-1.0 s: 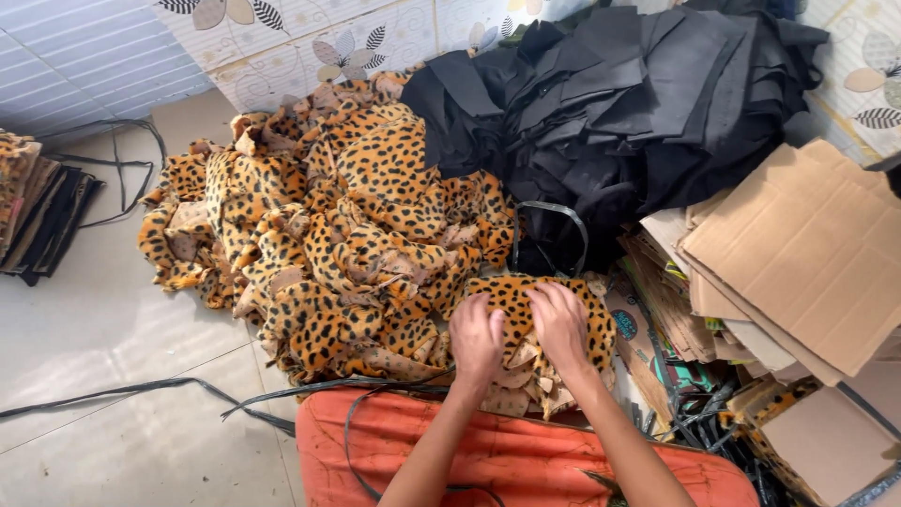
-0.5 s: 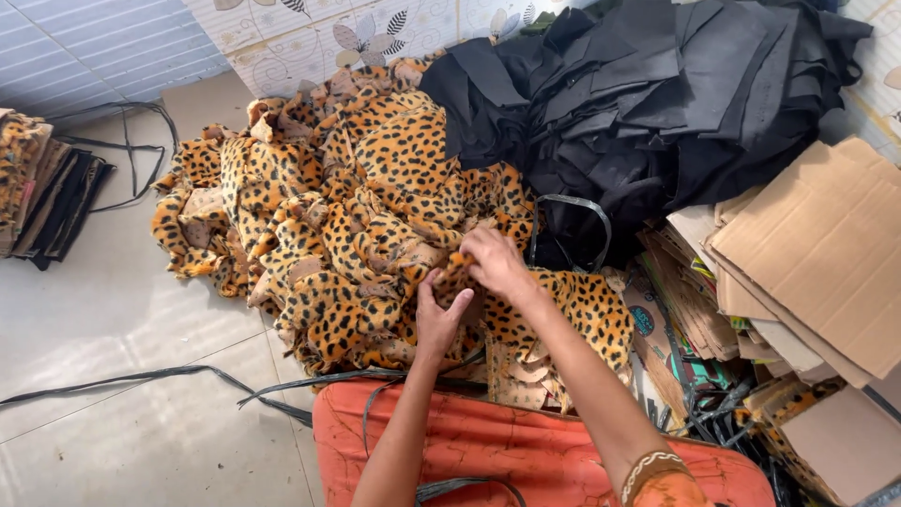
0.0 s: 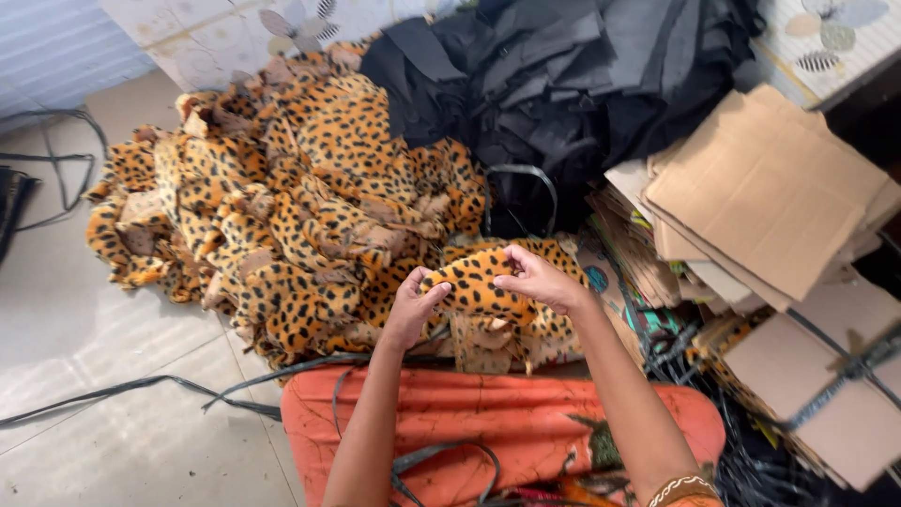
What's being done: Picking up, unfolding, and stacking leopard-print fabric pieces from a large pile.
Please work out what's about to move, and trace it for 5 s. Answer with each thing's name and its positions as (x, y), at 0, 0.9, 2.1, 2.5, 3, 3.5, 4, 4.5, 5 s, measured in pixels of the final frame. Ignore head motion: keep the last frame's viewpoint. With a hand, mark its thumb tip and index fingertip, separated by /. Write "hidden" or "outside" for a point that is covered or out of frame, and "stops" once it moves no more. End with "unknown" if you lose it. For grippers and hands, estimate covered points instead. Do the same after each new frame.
leopard-print fabric piece: (476, 284) (500, 333) (511, 328) (510, 327) (504, 314) stops
leopard-print fabric piece: hidden hidden hidden hidden hidden hidden (398, 276) (375, 269) (387, 257)
left hand: (450, 283)/(441, 285) (478, 334)/(476, 332) (479, 347)/(464, 337) (473, 344)/(464, 340) (514, 362)/(491, 297) (514, 347)/(481, 288) (418, 302)/(416, 300) (389, 290)/(398, 296) (378, 274)/(390, 264)
right hand: (492, 281)/(494, 266) (524, 326)/(524, 323) (531, 293)/(533, 282) (535, 287)/(539, 270) (498, 317)/(508, 283) (496, 301)/(502, 268) (412, 269)/(407, 256) (359, 261)/(370, 251) (404, 258)/(401, 255)

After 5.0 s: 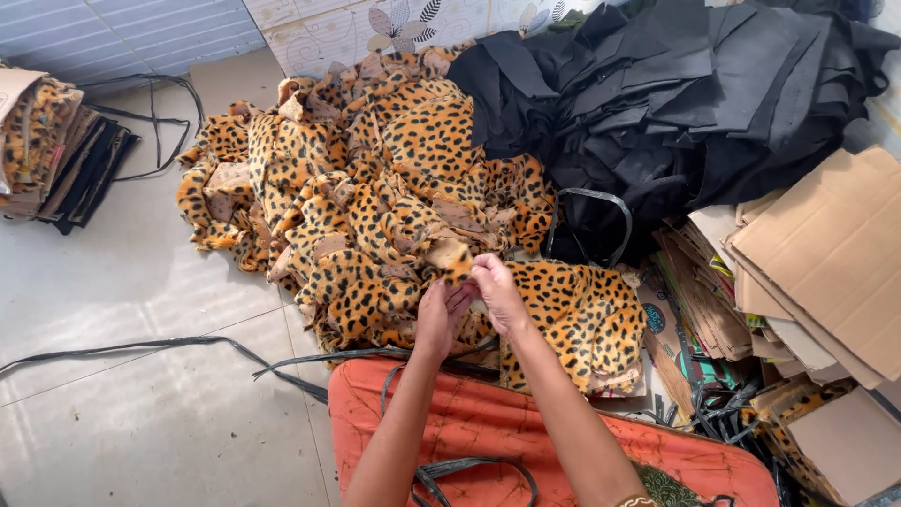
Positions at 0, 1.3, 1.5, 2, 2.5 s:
leopard-print fabric piece: (453, 265) (529, 310) (521, 328) (542, 338) (560, 336)
left hand: (445, 280)/(455, 272) (525, 303)/(521, 296) (520, 310)/(521, 293) (526, 304)/(515, 288) (512, 334)/(509, 323)
right hand: (471, 269)/(469, 265) (538, 360)/(518, 347) (533, 359)/(529, 333) (568, 354)/(562, 349) (611, 315)/(612, 303)

